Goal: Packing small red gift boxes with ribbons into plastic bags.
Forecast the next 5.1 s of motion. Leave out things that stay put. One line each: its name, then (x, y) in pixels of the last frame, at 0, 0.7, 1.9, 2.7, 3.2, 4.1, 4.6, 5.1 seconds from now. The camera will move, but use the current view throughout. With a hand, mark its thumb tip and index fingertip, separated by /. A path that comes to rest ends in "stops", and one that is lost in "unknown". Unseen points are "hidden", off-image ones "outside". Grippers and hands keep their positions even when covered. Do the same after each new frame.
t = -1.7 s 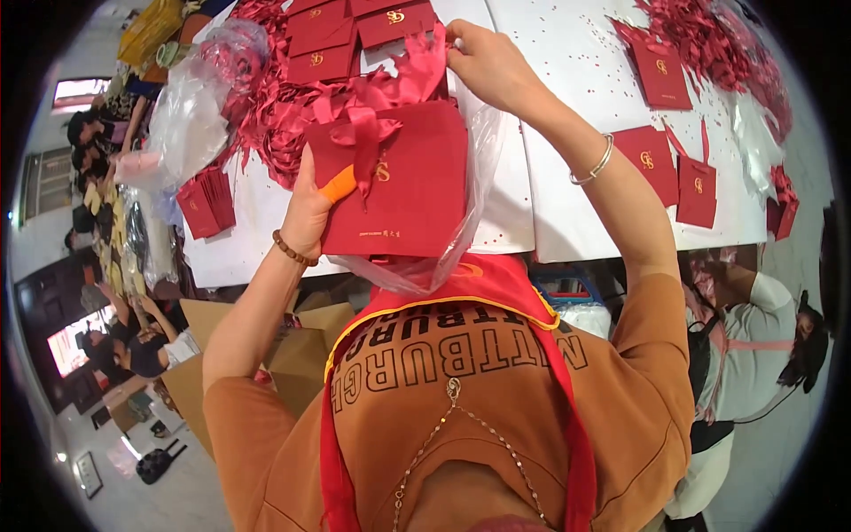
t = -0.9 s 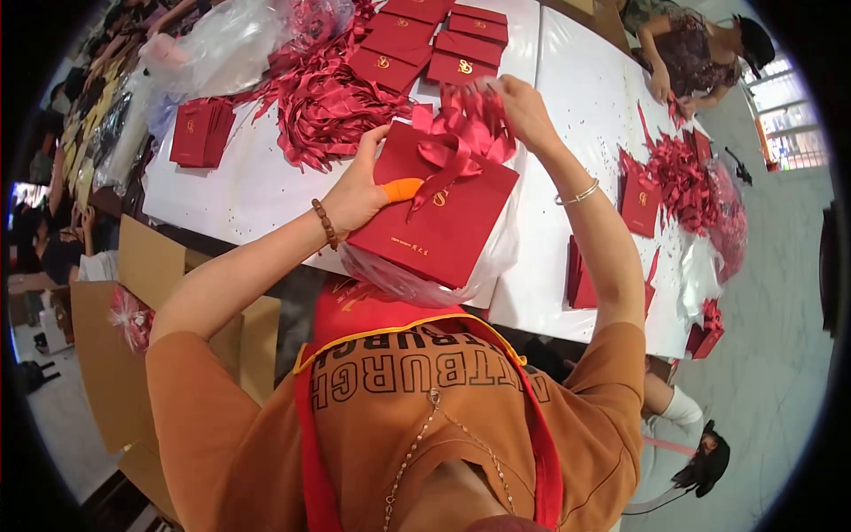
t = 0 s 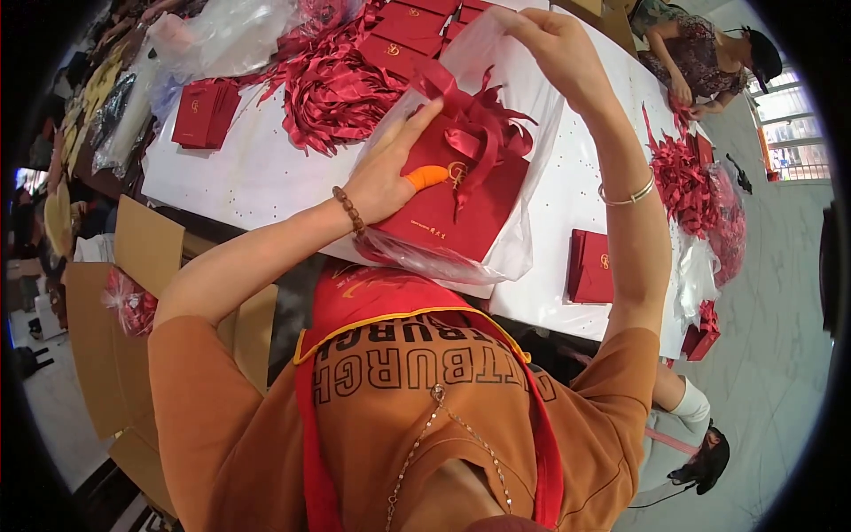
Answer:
stack of red gift bags with ribbons: (449, 189) (453, 168) (434, 169) (454, 181) (449, 183) (410, 153) (407, 133) (402, 124)
clear plastic bag: (472, 166) (469, 187) (443, 190) (457, 199) (450, 179) (420, 149) (424, 146) (434, 149)
left hand: (442, 170)/(441, 98) (441, 144)/(438, 87) (439, 143)/(438, 90) (446, 154)/(441, 96) (444, 153)/(440, 95) (420, 134)/(424, 104) (420, 120)/(429, 139) (424, 119)/(432, 111)
right hand: (498, 35)/(506, 14) (506, 235)/(550, 163) (423, 277)/(414, 258) (504, 156)/(506, 141) (505, 158)/(480, 126) (423, 177)/(468, 128) (405, 159)/(480, 107) (440, 155)/(474, 120)

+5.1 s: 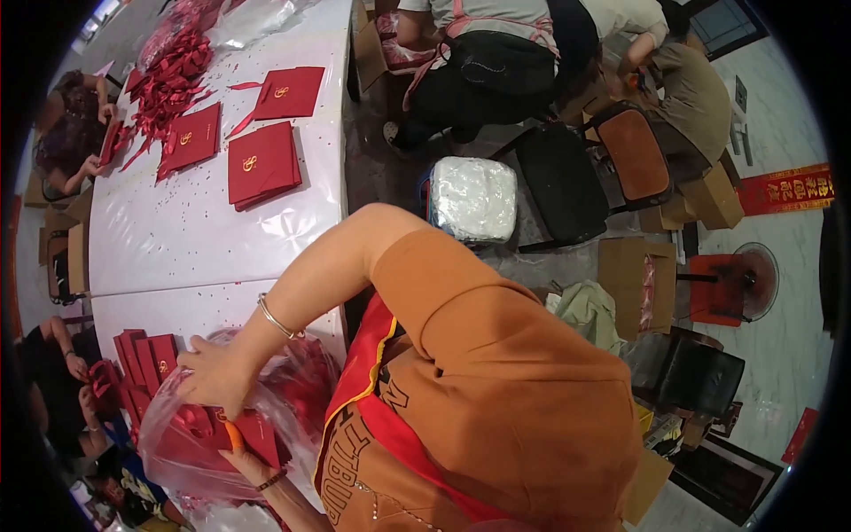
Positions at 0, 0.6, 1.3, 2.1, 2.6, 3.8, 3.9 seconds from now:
stack of red gift bags with ribbons: (239, 436) (243, 401) (246, 394) (247, 437) stops
stack of red gift bags with ribbons: outside outside outside (312, 531) (310, 520) (305, 519) (301, 520)
clear plastic bag: (237, 426) (244, 410) (255, 359) (260, 304) (254, 318) (258, 352) (256, 350)
left hand: (226, 424)/(219, 412) (233, 414)/(217, 419) (233, 409)/(230, 403) outside (310, 519)/(315, 516) (311, 498)/(299, 512) (309, 501)/(299, 514)
right hand: (237, 423)/(202, 404) (231, 437)/(144, 363) (184, 391)/(196, 398) (191, 334)/(193, 338) (190, 353)/(196, 365) (192, 391)/(198, 388) (191, 390)/(198, 387)

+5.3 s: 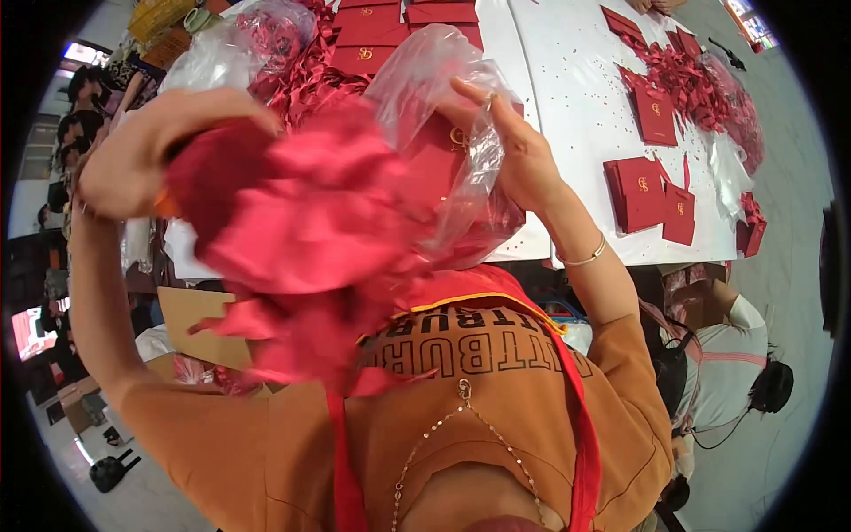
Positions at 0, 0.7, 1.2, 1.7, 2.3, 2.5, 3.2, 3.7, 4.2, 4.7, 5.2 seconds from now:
stack of red gift bags with ribbons: (253, 206) (363, 206) (448, 172) (406, 197) (436, 135) (410, 125) (427, 141) (411, 136) (400, 141) (410, 145) (211, 161)
clear plastic bag: (445, 146) (490, 102) (487, 123) (485, 139) (485, 139) (485, 139) (485, 139) (485, 139) (485, 139) (485, 139) (424, 155)
left hand: (204, 215)/(260, 125) (337, 50)/(371, 42) (540, 152)/(562, 148) (431, 169)/(498, 192) (413, 131)/(477, 100) (396, 124)/(463, 99) (434, 145)/(511, 119) (331, 102)/(288, 64) (357, 142)/(364, 112) (373, 142)/(350, 98) (197, 110)/(235, 77)
right hand: (509, 95)/(459, 83) (490, 108)/(446, 98) (455, 128)/(463, 142) (460, 112)/(432, 103) (433, 99)/(439, 74) (403, 117)/(398, 78) (469, 150)/(459, 104) (485, 157)/(471, 113) (479, 181)/(476, 114) (484, 182)/(473, 103) (496, 128)/(443, 114)

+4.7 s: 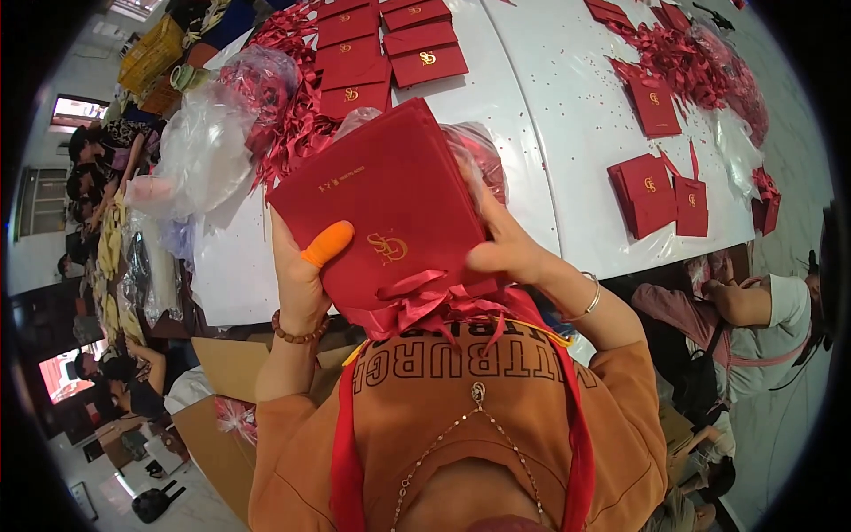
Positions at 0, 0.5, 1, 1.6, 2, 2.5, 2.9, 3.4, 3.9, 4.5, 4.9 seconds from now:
stack of red gift bags with ribbons: (386, 217) (202, 266) (401, 219) (414, 201) (422, 190) (434, 188) (441, 185) (447, 200) (454, 207) (457, 198) (456, 198)
clear plastic bag: (476, 160) (414, 203) (464, 164) (506, 184) (521, 179) (518, 217) (553, 235) (550, 227) (536, 227) (546, 226) (525, 277)
left hand: (345, 227)/(316, 178) (175, 219)/(201, 178) (338, 211)/(355, 181) (368, 193)/(379, 165) (372, 177)/(383, 158) (378, 174)/(393, 160) (400, 168)/(413, 152) (415, 180)/(420, 150) (428, 182)/(427, 149) (429, 173)/(411, 127) (433, 171)/(419, 124)
right hand: (463, 256)/(445, 154) (470, 187)/(414, 176) (499, 149)/(452, 125) (556, 189)/(538, 153) (525, 232)/(519, 199) (542, 308)/(533, 307) (572, 336)/(585, 343) (567, 220)/(609, 141) (633, 155)/(604, 129) (574, 311)/(578, 283) (574, 424)/(588, 396)

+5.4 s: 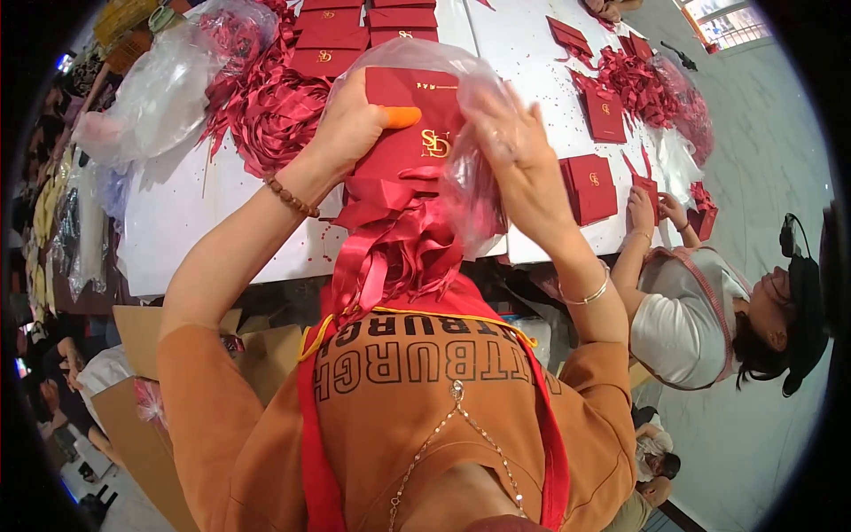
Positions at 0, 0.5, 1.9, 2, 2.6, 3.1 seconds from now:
stack of red gift bags with ribbons: (423, 140) (408, 141) (427, 168) (409, 180) (421, 176) (426, 191)
clear plastic bag: (459, 140) (424, 143) (409, 188) (382, 189) (411, 193) (418, 205)
left hand: (415, 110)/(410, 76) (384, 108)/(387, 78) (274, 282)/(294, 284) (165, 152)/(217, 72) (356, 29)/(377, 8) (498, 72)/(519, 53)
right hand: (482, 133)/(466, 115) (417, 101)/(388, 131) (414, 92)/(388, 125) (422, 97)/(394, 133) (402, 127)/(388, 155) (423, 149)/(418, 88)

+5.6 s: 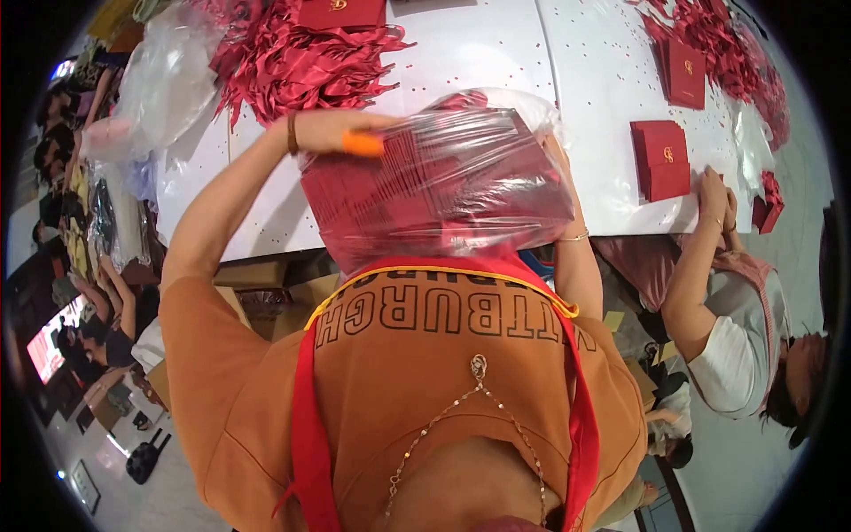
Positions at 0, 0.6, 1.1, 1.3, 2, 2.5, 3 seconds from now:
stack of red gift bags with ribbons: (499, 173) (500, 175) (503, 175) (505, 172) (487, 198) (488, 161) (524, 125)
clear plastic bag: (439, 184) (439, 186) (442, 185) (442, 184) (433, 199) (427, 179) (462, 161)
left hand: (381, 148)/(402, 114) (423, 192)/(449, 124) (442, 173)/(470, 126) (490, 155)/(503, 97) (507, 148)/(513, 115) (355, 90)/(370, 115) (381, 125)/(378, 137)
right hand: (575, 158)/(554, 165) (532, 126)/(517, 141) (536, 131)/(522, 143) (533, 130)/(518, 141) (512, 139)/(494, 137) (534, 104)/(517, 116) (510, 59)/(501, 65)

